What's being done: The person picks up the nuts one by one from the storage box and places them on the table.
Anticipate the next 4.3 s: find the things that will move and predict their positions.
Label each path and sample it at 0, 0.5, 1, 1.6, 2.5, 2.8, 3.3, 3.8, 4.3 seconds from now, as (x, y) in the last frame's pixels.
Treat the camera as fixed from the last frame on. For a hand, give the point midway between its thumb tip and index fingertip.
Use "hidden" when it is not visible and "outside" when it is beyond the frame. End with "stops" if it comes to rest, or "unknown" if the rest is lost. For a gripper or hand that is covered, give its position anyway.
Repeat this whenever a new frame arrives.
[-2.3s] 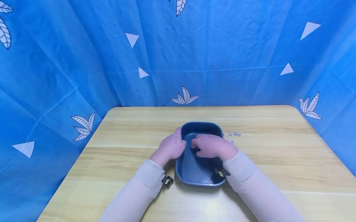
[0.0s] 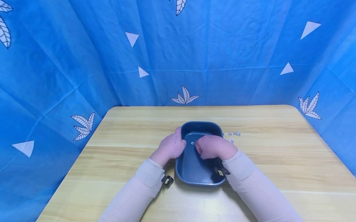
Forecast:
right hand: (201, 154) (199, 151) (198, 152) (200, 152) (203, 148) (206, 145) (215, 137) (223, 136) (231, 136)

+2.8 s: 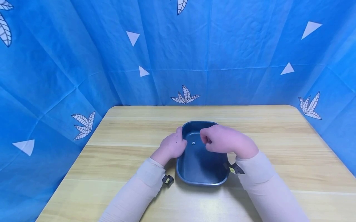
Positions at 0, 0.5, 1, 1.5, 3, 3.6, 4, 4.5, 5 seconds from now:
right hand: (207, 144) (216, 137) (224, 136) (231, 135) (237, 138) (227, 131) (213, 129) (202, 130) (194, 134)

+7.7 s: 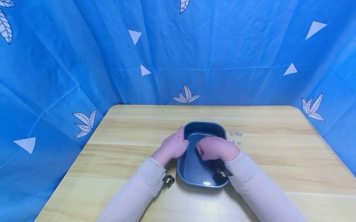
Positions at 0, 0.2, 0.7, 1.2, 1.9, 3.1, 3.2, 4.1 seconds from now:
right hand: (202, 155) (203, 156) (202, 155) (199, 151) (205, 143) (241, 135) (242, 137) (246, 140)

